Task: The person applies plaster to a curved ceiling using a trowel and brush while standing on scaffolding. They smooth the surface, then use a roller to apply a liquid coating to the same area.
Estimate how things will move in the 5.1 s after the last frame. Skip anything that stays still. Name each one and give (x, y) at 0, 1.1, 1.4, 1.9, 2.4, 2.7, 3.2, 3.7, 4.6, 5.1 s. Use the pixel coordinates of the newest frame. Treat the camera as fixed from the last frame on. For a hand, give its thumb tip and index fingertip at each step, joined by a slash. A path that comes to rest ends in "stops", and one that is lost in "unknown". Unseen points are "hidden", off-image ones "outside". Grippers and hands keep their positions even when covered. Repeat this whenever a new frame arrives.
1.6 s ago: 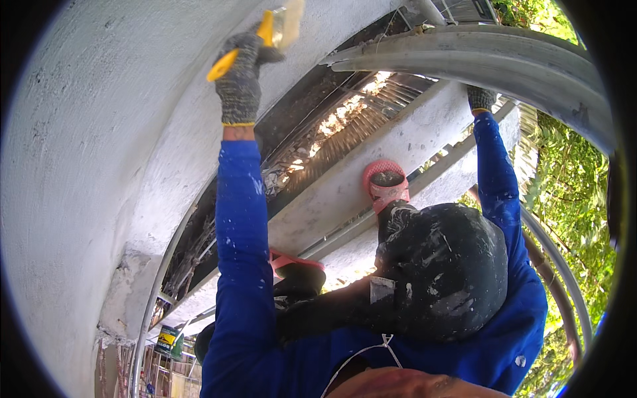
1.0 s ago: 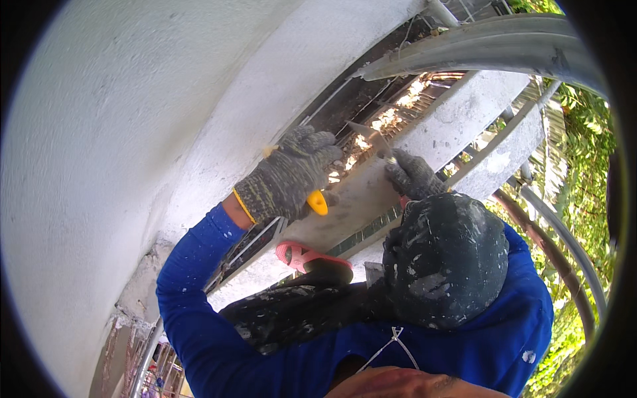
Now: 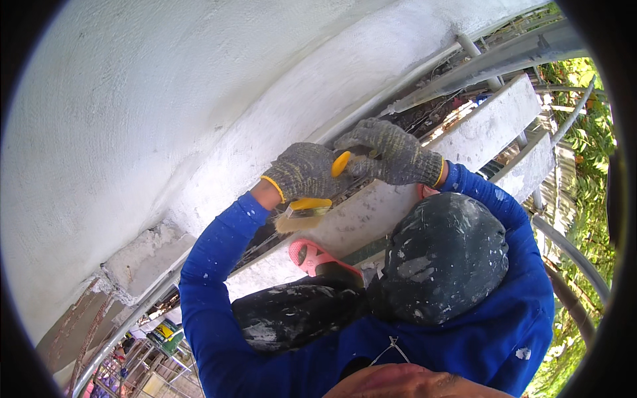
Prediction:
yellow-handled paintbrush: (311, 203) (352, 234) (368, 93) (406, 23) (416, 30) (330, 130) (352, 127) (292, 153) (376, 115) (394, 131)
metal putty knife: (356, 159) (300, 167) (289, 169) (300, 198) (277, 188) (273, 191) (264, 185) (291, 214) (320, 127) (369, 65)
left hand: (337, 190)/(324, 174) (363, 230)/(346, 213) (300, 163)/(296, 155) (315, 194)/(295, 189) (290, 186)/(272, 183) (286, 186)/(269, 184) (274, 181)/(262, 180) (289, 215)/(283, 194) (325, 127)/(332, 100) (393, 65)/(390, 61)
right hand: (352, 172)/(344, 144) (384, 215)/(377, 203) (407, 117)/(399, 111) (399, 36)/(400, 38) (418, 46)/(422, 45) (351, 131)/(351, 123) (372, 136)/(371, 129) (312, 147)/(310, 139) (398, 132)/(390, 113) (416, 151)/(405, 128)

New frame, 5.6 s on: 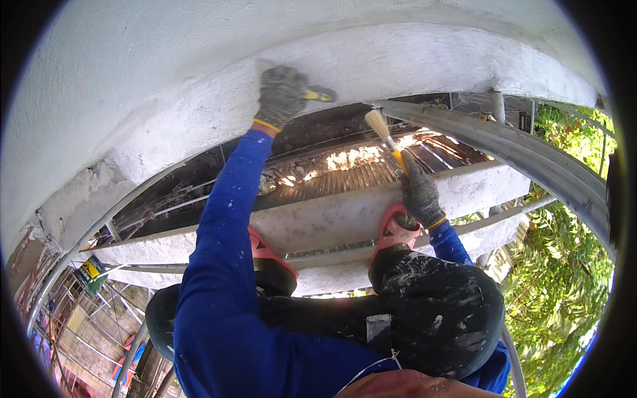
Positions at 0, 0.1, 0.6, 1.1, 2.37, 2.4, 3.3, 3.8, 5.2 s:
yellow-handled paintbrush: (391, 147) (406, 148) (428, 158) (430, 158) (434, 157) (436, 158) (442, 153) (441, 150) (393, 54)
metal putty knife: (284, 86) (336, 81) (261, 95) (268, 84) (391, 93) (394, 93) (331, 87) (219, 109) hidden
left hand: (307, 92)/(303, 81) (357, 92)/(352, 83) (285, 96)/(275, 86) (298, 93)/(293, 82) (435, 125)/(438, 104) (438, 122)/(444, 105) (372, 106)/(368, 91) (259, 100)/(240, 92) (172, 177)/(164, 161)
right hand: (405, 176)/(407, 152) (413, 183)/(416, 157) (429, 190)/(437, 168) (430, 188)/(439, 167) (433, 188)/(443, 167) (433, 188)/(442, 168) (436, 183)/(447, 165) (437, 182)/(447, 163) (395, 82)/(401, 71)

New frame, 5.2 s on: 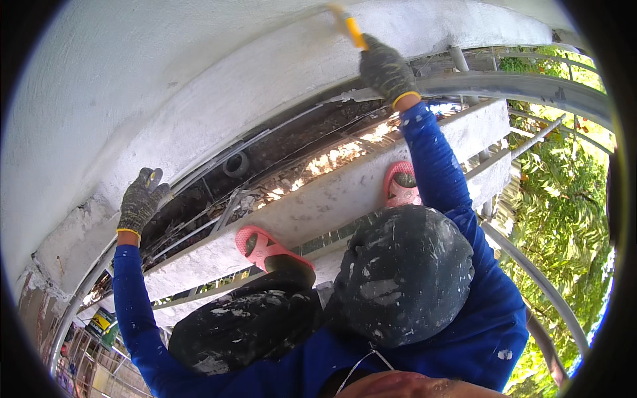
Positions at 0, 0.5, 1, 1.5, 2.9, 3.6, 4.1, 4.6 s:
yellow-handled paintbrush: (353, 31) (334, 58) (348, 64) (237, 121) (253, 208) (183, 237) (180, 240) (175, 242)
metal putty knife: hidden hidden hidden (202, 178) (230, 233) (217, 97) (128, 183) (112, 193)
left hand: (167, 193)/(157, 179) (159, 181)/(150, 167) (164, 166)/(152, 154) (210, 178)/(199, 177) (255, 187)/(262, 177) (168, 230)/(162, 228) (167, 238)/(158, 247) (165, 241)/(161, 237)
right hand: (362, 54)/(364, 45) (354, 90)/(350, 70) (366, 91)/(366, 81) (262, 133)/(261, 115) (229, 212)/(212, 199) (237, 92)/(229, 82) (131, 184)/(139, 171) (113, 194)/(121, 180)

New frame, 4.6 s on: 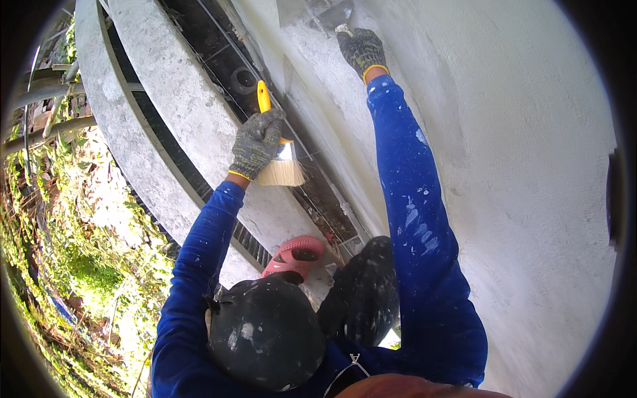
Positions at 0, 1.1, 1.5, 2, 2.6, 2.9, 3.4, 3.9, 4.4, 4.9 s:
yellow-handled paintbrush: (277, 142) (270, 148) (264, 148) (267, 148) (270, 148) (268, 148) (267, 147) (267, 148) (268, 149) (273, 148)
metal putty knife: (336, 20) (349, 49) (338, 35) (353, 46) (330, 32) (333, 33) (336, 39) (345, 46) (346, 52) (331, 32)
left hand: (277, 123)/(279, 113) (272, 136)/(272, 132) (265, 136)/(266, 132) (270, 137)/(270, 131) (271, 138)/(273, 132) (269, 137)/(270, 131) (270, 137)/(270, 133) (269, 141)/(269, 135) (269, 142)/(271, 137) (276, 142)/(276, 136)
right hand: (341, 27)/(348, 38) (310, 54)/(326, 53) (304, 45)/(320, 45) (303, 45)/(318, 46) (300, 47)/(318, 48) (300, 47)/(316, 50) (298, 51)/(307, 56) (308, 52)/(315, 59) (308, 52)/(317, 57) (302, 49)/(316, 52)

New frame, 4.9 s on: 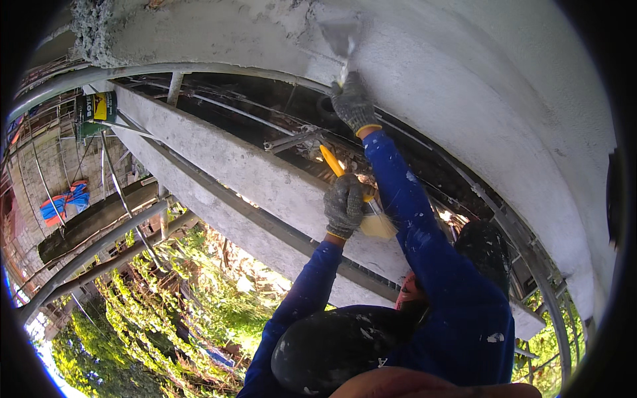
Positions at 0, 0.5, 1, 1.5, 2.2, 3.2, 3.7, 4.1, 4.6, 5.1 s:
metal putty knife: (344, 48) (330, 57) (339, 53) (377, 53) (341, 42) (346, 45) (358, 45) (381, 65) (343, 38) (354, 50)

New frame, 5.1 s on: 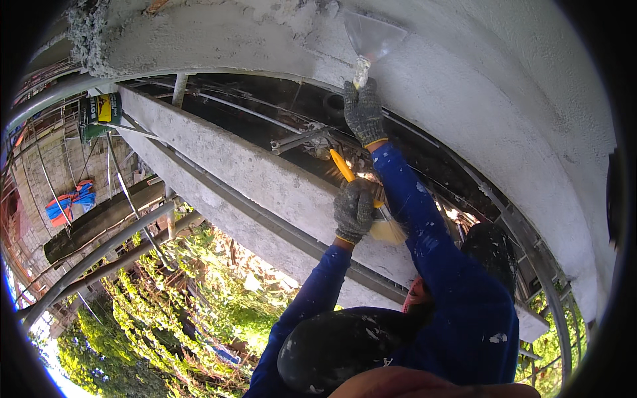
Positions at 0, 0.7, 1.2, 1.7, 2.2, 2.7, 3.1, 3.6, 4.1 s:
yellow-handled paintbrush: (371, 200) (372, 195) (374, 196) (370, 195) (371, 194) (376, 191) (371, 192) (374, 190) (377, 186)
metal putty knife: (368, 48) (350, 24) (349, 29) (384, 14) (398, 16) (439, 11) (421, 31) (401, 0) outside
left hand: (367, 193)/(369, 185) (370, 185)/(370, 178) (372, 186)/(371, 179) (366, 186)/(365, 178) (368, 181)/(366, 172) (375, 178)/(373, 169) (368, 181)/(366, 173) (371, 177)/(368, 169) (373, 172)/(369, 165)
right hand: (344, 86)/(359, 83) (358, 60)/(374, 55) (365, 62)/(380, 55) (383, 57)/(400, 50) (417, 62)/(433, 57) (441, 61)/(457, 50) (450, 87)/(468, 81) (448, 51)/(464, 32) (456, 15)/outside

